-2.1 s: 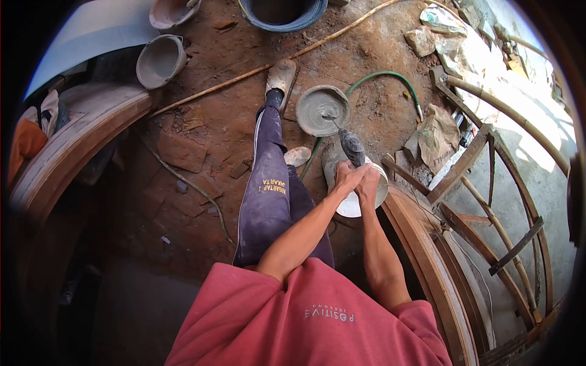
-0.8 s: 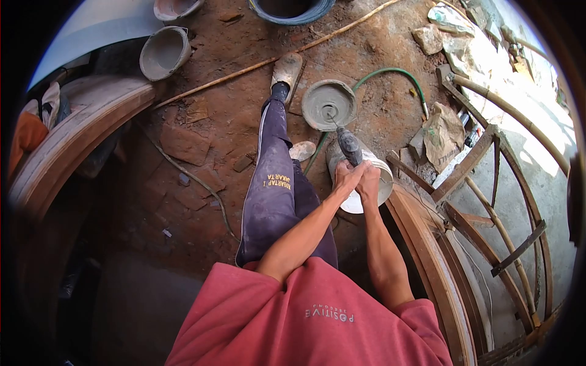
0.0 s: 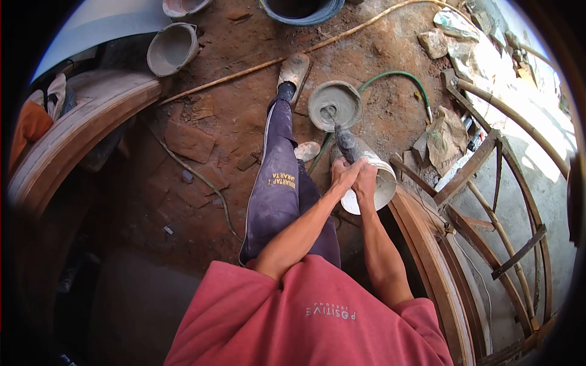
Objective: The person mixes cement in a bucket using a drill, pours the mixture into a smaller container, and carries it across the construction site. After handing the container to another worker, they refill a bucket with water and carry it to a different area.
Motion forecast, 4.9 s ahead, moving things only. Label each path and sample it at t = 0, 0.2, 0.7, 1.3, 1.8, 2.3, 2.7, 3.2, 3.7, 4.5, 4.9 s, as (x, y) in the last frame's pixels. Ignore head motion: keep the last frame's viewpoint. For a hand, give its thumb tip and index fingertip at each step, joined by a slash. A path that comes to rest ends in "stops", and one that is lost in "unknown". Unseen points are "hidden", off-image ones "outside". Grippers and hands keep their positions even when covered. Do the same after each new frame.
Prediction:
gray electric drill with mixing paddle: (345, 140) (344, 138) (346, 133) (351, 126) (357, 124) (358, 124) (360, 124) (363, 125) (367, 130) (363, 139) (359, 139)
left hand: (365, 158)/(356, 163) (364, 156)/(354, 164) (366, 151)/(358, 157) (368, 143)/(361, 151) (376, 143)/(367, 150) (376, 144)/(368, 148) (377, 141)/(368, 146) (379, 142)/(372, 147) (384, 151)/(374, 156) (380, 157)/(371, 163) (378, 159)/(367, 165)
right hand: (347, 161)/(356, 167) (346, 159)/(354, 164) (347, 152)/(356, 161) (352, 146)/(361, 152) (359, 144)/(367, 151) (360, 143)/(366, 151) (361, 140)/(367, 148) (363, 141)/(370, 150) (367, 151)/(375, 158) (365, 157)/(372, 165) (362, 160)/(369, 166)

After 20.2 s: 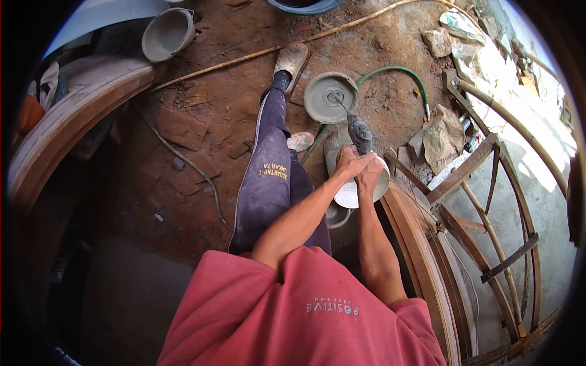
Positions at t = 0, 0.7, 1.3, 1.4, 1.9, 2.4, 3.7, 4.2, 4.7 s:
gray electric drill with mixing paddle: (358, 130) (353, 140) (348, 137) (348, 135) (350, 128) (358, 125) (356, 134) stops
left hand: (374, 153)/(363, 155) (368, 161)/(357, 167) (365, 156)/(349, 160) (364, 154)/(348, 157) (366, 150)/(354, 154) (373, 147)/(360, 148) (371, 156)/(357, 159) stops
right hand: (358, 149)/(364, 161) (353, 161)/(359, 167) (348, 157)/(356, 163) (349, 154)/(356, 161) (350, 148)/(357, 158) (359, 144)/(364, 155) (358, 156)/(363, 163) (358, 158)/(365, 166) (352, 152)/(363, 161)

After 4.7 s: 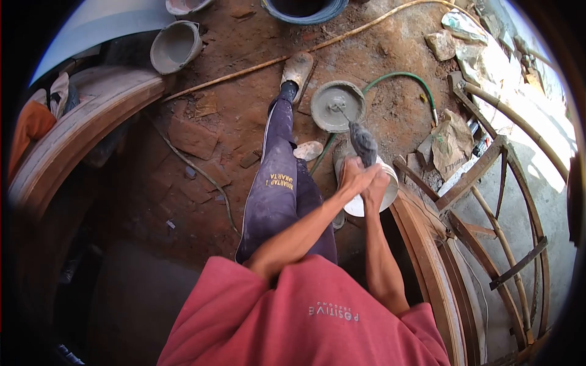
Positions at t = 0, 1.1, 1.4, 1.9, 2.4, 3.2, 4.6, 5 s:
gray electric drill with mixing paddle: (362, 140) (354, 136) (354, 137) (354, 138) (358, 144) (355, 196) (362, 218) (352, 217)
left hand: (377, 162)/(362, 171) (369, 156)/(359, 162) (370, 155)/(362, 161) (370, 158)/(361, 163) (377, 166)/(364, 172) (369, 228)/(355, 220) (361, 241)/(337, 216) (364, 245)/(341, 221)
right hand: (357, 161)/(367, 170) (355, 156)/(359, 164) (355, 156)/(361, 164) (354, 155)/(361, 164) (361, 165)/(367, 173) (352, 220)/(356, 215) (364, 227)/(352, 224) (357, 228)/(348, 226)

